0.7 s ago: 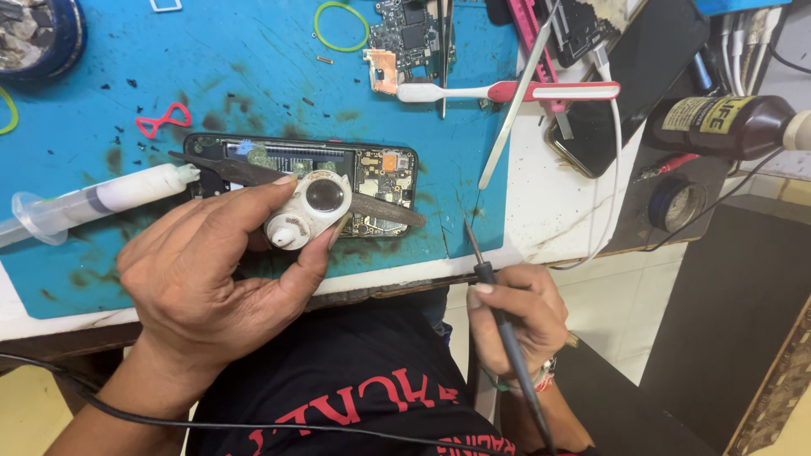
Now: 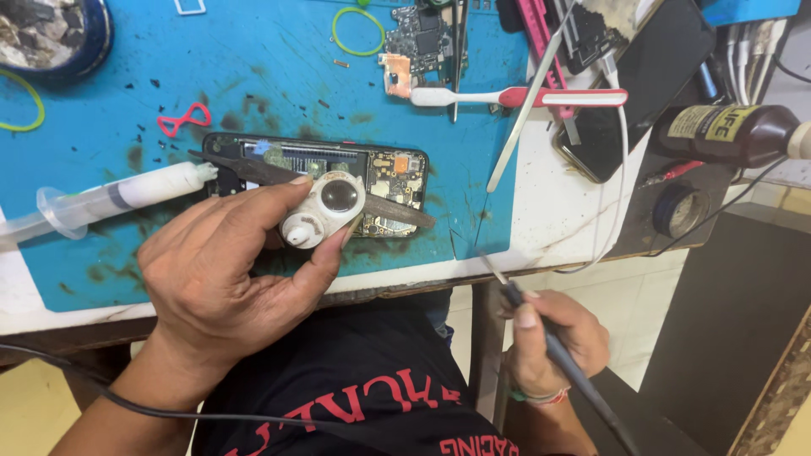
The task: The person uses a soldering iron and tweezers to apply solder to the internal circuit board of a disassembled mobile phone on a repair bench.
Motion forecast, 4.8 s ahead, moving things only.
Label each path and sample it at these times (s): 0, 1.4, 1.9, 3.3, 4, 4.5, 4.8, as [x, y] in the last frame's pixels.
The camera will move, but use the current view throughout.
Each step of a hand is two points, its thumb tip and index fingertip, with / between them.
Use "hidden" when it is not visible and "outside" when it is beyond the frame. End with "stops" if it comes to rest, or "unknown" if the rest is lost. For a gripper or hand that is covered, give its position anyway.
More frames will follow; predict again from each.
grey-handled soldering iron: [561, 357] [459, 293] [456, 275] [440, 265] stops
left hand: [339, 226]/[298, 180] [334, 214]/[290, 168] [330, 208]/[286, 163] [327, 213]/[284, 162] stops
right hand: [524, 305]/[531, 290] [402, 248]/[413, 237] [394, 242]/[419, 225] [371, 237]/[393, 212] stops

